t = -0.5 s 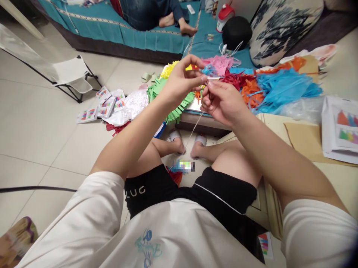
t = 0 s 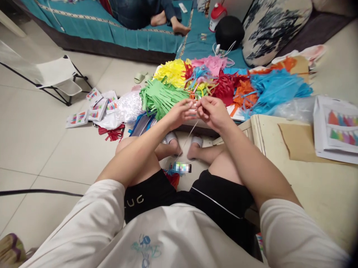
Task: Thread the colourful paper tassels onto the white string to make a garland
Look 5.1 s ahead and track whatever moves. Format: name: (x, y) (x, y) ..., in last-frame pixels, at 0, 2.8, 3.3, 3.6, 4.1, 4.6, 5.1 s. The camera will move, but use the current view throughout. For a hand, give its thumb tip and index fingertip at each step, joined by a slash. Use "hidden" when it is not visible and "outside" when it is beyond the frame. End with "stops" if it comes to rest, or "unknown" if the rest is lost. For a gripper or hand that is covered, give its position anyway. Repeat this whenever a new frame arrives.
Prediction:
white string: (193, 128) (198, 136) (204, 131) (197, 129) (207, 123) (213, 122) (214, 122)
yellow paper tassel: hidden hidden hidden hidden (207, 91) (201, 86) (189, 64)
right hand: (200, 93)/(199, 105) (240, 83)/(238, 91) (209, 98)/(211, 104) (212, 97)/(213, 102) (234, 83)/(231, 94) (244, 79)/(238, 91) (238, 81)/(236, 91)

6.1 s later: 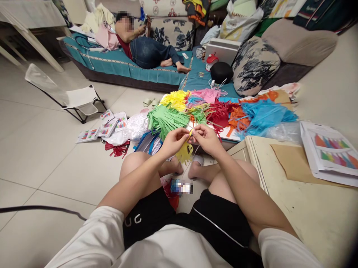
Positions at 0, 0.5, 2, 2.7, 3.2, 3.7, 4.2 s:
yellow paper tassel: (185, 150) (184, 153) (185, 147) (186, 149) (182, 155) (177, 150) (174, 152)
left hand: (194, 135)/(191, 136) (194, 135)/(192, 137) (188, 139)/(194, 135) (188, 137)/(192, 135) (186, 134)/(188, 136) (178, 123)/(175, 124) (175, 124)/(168, 116)

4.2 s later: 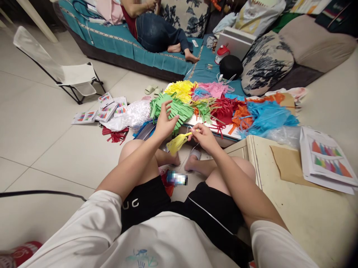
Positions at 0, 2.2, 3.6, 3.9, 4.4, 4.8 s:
white string: (195, 144) (183, 149) (199, 141) (200, 142) (207, 143) (195, 148)
yellow paper tassel: (177, 143) hidden (171, 187) (171, 187) (171, 187) hidden
green paper tassel: (204, 109) (204, 109) (205, 109) (203, 96) (184, 118) (183, 148)
left hand: (182, 114)/(175, 106) (207, 122)/(201, 126) (198, 114)/(200, 114) (198, 86)/(200, 86) (193, 97)/(185, 95) (194, 132)/(189, 128)
right hand: (188, 128)/(193, 131) (171, 159)/(171, 156) (207, 121)/(207, 125) (209, 119)/(207, 125) (217, 117)/(215, 122) (192, 128)/(191, 128)

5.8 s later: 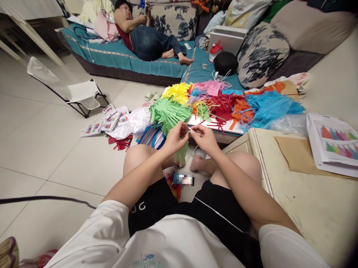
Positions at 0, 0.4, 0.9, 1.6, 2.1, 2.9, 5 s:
white string: (191, 134) (187, 136) (185, 135) (188, 134) (195, 144) (188, 136) hidden
green paper tassel: (181, 153) (185, 149) (184, 150) (184, 149) (186, 146) (179, 150) hidden
left hand: (190, 135)/(187, 130) (189, 135)/(184, 129) (188, 136)/(183, 130) (189, 135)/(186, 133) (190, 136)/(191, 132) (180, 123)/(174, 123) unknown
right hand: (188, 132)/(190, 130) (187, 133)/(190, 129) (186, 135)/(187, 129) (188, 134)/(188, 129) (191, 133)/(193, 133) (190, 139)/(190, 136) unknown

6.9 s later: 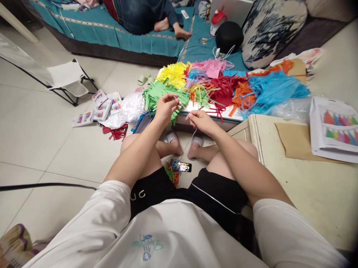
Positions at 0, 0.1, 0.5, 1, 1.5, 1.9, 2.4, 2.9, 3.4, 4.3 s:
white string: (194, 132) (193, 132) (182, 125) (188, 125) (187, 127) (186, 126) (187, 125) (187, 128) stops
left hand: (181, 99)/(177, 97) (181, 95)/(174, 94) (184, 95)/(176, 92) (192, 105)/(186, 100) (194, 108)/(187, 102) (190, 107)/(186, 100) (192, 108)/(186, 101) (190, 109)/(184, 102) stops
right hand: (187, 115)/(187, 121) (186, 115)/(186, 120) (183, 126)/(183, 123) (184, 111)/(186, 115) (184, 112)/(186, 116) (184, 114)/(186, 117) (185, 111)/(187, 114) (185, 114)/(185, 117) stops

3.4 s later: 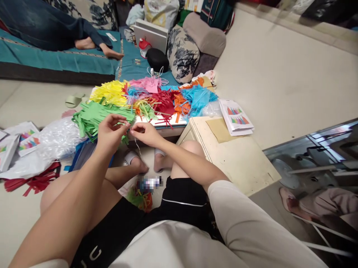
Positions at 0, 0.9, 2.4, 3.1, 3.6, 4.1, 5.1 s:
white string: (137, 146) (137, 146) (137, 146) (137, 144) (139, 143) (152, 129) (158, 128)
left hand: (133, 126)/(125, 120) (133, 125)/(125, 120) (131, 126)/(126, 120) (129, 125)/(125, 119) (129, 124)/(127, 120) (145, 124)/(146, 121) unknown
right hand: (126, 132)/(131, 133) (127, 132)/(131, 134) (128, 132)/(131, 132) (129, 132)/(133, 134) (134, 135)/(135, 137) (156, 110)/(156, 113) (161, 106)/(161, 108)

